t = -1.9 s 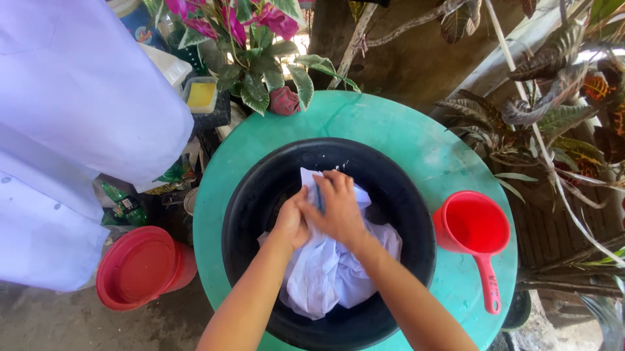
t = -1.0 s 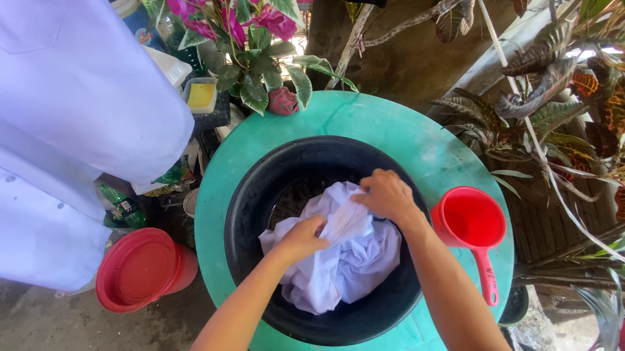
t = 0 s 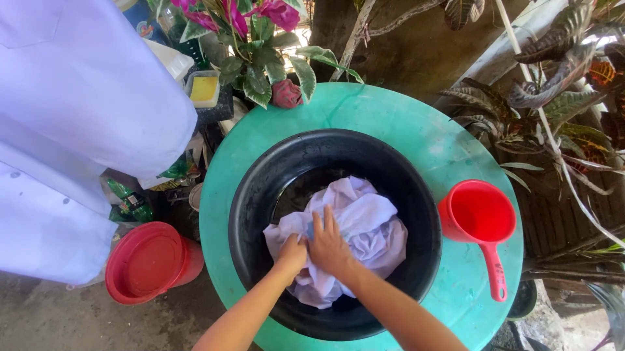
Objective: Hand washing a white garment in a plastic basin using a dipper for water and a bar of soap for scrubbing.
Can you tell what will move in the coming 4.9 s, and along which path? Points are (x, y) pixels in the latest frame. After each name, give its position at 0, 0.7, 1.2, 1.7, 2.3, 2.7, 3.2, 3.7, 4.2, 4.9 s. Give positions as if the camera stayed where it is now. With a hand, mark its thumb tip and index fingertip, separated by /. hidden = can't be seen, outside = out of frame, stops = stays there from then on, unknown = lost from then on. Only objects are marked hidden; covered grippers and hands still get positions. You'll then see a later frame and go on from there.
white shirt: (347, 239) (336, 244) (335, 245) (335, 242) (334, 253) (337, 253) (339, 253) (335, 250) (333, 249) (333, 236)
blue soap bar: (311, 231) (355, 208) (329, 232) (349, 227) (385, 219) stops
left hand: (305, 236)/(305, 237) (301, 240)/(291, 238) (305, 261)/(294, 244) (311, 243)/(297, 233) (316, 192)/(322, 205) (331, 190)/(344, 207) (336, 194)/(348, 203) (329, 194)/(341, 203) (324, 187)/(334, 204) (300, 167)/(303, 180)
right hand: (304, 244)/(315, 213) (361, 214)/(360, 193) (335, 246)/(336, 215) (382, 220)/(382, 209) (324, 177)/(328, 201) (332, 175)/(338, 192) (335, 175)/(338, 192) (327, 172)/(332, 191) (335, 175)/(338, 192) (361, 160)/(358, 169)

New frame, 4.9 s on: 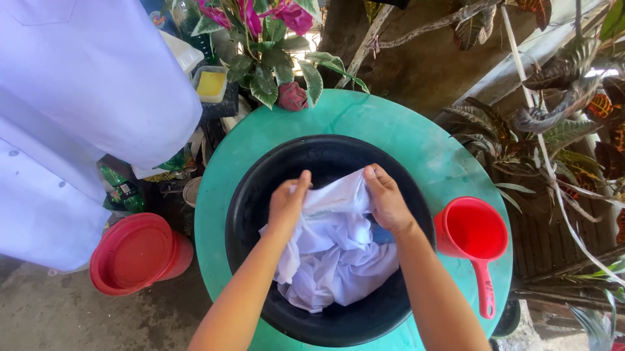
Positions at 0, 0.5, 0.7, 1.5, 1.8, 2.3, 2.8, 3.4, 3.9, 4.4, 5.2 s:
white shirt: (332, 244) (332, 260) (333, 261) (334, 251) (335, 243) (334, 255) (330, 263) (330, 263) (334, 257) (334, 243) (338, 255)
left hand: (304, 173)/(306, 185) (323, 194)/(335, 203) (322, 193)/(333, 202) (318, 183)/(341, 194) (311, 177)/(314, 193) (324, 186)/(337, 195) (321, 189)/(327, 203) (325, 188)/(337, 197) (324, 187)/(338, 191) (309, 167)/(312, 190) (325, 182)/(350, 196)
right hand: (366, 170)/(362, 179) (326, 174)/(333, 186) (317, 183)/(324, 194) (351, 161)/(356, 181) (348, 175)/(345, 181) (326, 167)/(337, 186) (317, 182)/(324, 196) (318, 187)/(322, 197) (340, 173)/(341, 186) (375, 169)/(357, 169) (353, 172)/(355, 189)

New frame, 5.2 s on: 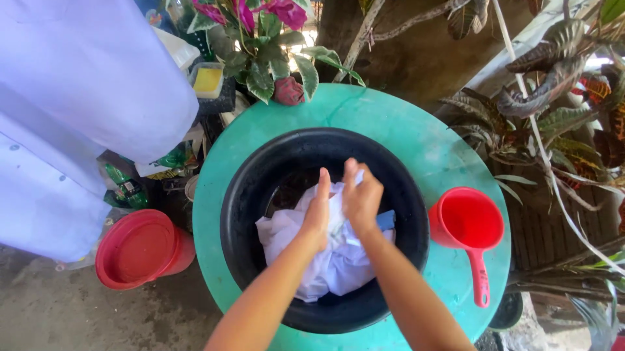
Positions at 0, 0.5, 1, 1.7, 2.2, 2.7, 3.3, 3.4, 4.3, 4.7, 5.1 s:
white shirt: (332, 249) (330, 241) (328, 255) (330, 253) (329, 254) (326, 255) (322, 258) (320, 260) (321, 257) (321, 257) (327, 247)
left hand: (320, 176)/(346, 190) (320, 171)/(322, 191) (322, 178)/(334, 190) (319, 182)/(331, 190) (319, 185)/(332, 194) (314, 187)/(324, 195) (308, 187)/(311, 206) (308, 186)/(310, 209) (309, 183)/(309, 204) (308, 189)/(313, 200) (323, 189)/(326, 196)
right hand: (346, 165)/(349, 183) (344, 165)/(353, 175) (310, 184)/(317, 194) (318, 177)/(332, 195) (315, 177)/(329, 196) (307, 184)/(316, 196) (294, 204)/(306, 217) (288, 209)/(304, 224) (295, 202)/(306, 213) (298, 195)/(311, 209) (337, 169)/(345, 187)

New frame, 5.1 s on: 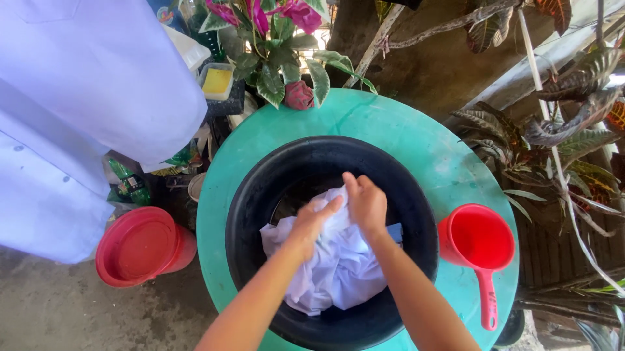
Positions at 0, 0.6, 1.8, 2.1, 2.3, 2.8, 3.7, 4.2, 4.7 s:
left hand: (333, 195)/(334, 203) (328, 188)/(315, 179) (337, 186)/(348, 197) (335, 193)/(345, 199) (342, 194)/(355, 203) (336, 185)/(347, 191) (331, 168)/(341, 179) (323, 172)/(339, 194) (323, 175)/(344, 191)
right hand: (347, 175)/(354, 194) (361, 173)/(366, 173) (342, 169)/(349, 169) (331, 189)/(336, 186) (351, 176)/(356, 176) (369, 171)/(367, 175) (341, 159)/(346, 156) (314, 174)/(334, 188) (327, 169)/(341, 189)

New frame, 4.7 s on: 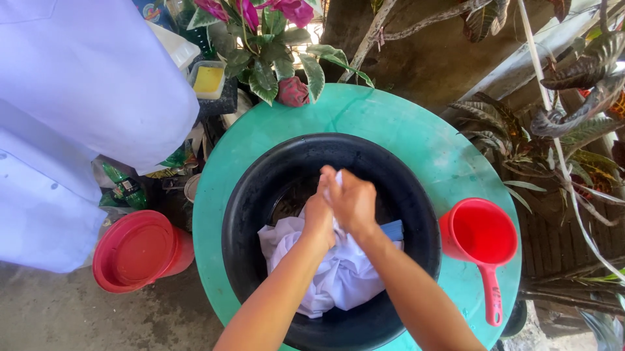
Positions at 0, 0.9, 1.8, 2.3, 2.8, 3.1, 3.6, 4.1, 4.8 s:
white shirt: (337, 258) (336, 263) (339, 243) (332, 255) (334, 256) (336, 256) (334, 256) (328, 251) (329, 250)
left hand: (320, 176)/(342, 192) (325, 175)/(339, 194) (314, 226)/(298, 208) (303, 197)/(318, 198) (321, 200)/(339, 208) (330, 203)/(342, 209) (324, 207)/(337, 213) (303, 193)/(333, 205) (312, 194)/(322, 207)
right hand: (323, 171)/(338, 190) (337, 179)/(339, 193) (406, 157)/(398, 175) (327, 199)/(332, 199) (321, 195)/(327, 201) (327, 187)/(333, 196) (322, 192)/(328, 201) (342, 177)/(341, 189) (344, 182)/(340, 189)

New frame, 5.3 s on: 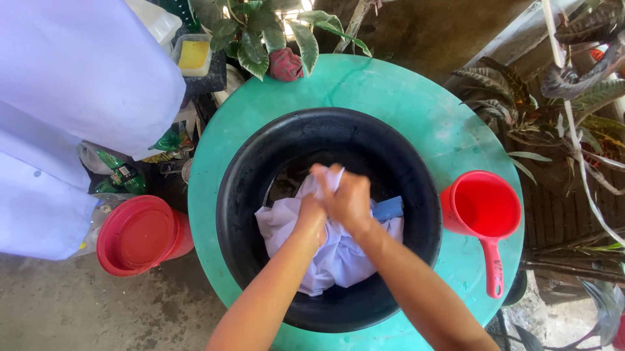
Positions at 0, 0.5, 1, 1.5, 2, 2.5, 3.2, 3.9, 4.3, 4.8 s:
white shirt: (334, 244) (329, 248) (331, 223) (329, 224) (327, 227) (328, 230) (334, 242) (333, 245) (333, 238) (329, 239)
blue soap bar: (387, 209) (387, 209) (381, 209) (373, 188) (361, 176) (346, 161) (335, 180) (323, 200) (321, 157) (296, 161)
left hand: (325, 183)/(337, 188) (326, 177)/(337, 182) (304, 184)/(305, 174) (295, 178)/(300, 174) (297, 186)/(301, 179) (293, 171)/(308, 174) (298, 178)/(324, 173) (303, 193)/(318, 198) (323, 193)/(332, 202) (310, 181)/(310, 183)
right hand: (317, 167)/(330, 182) (308, 181)/(320, 183) (387, 200)/(381, 192) (373, 197)/(378, 175) (360, 193)/(364, 166) (336, 165)/(348, 143) (317, 166)/(323, 142) (322, 216)/(326, 184) (323, 169)/(320, 156) (302, 159)/(301, 148)

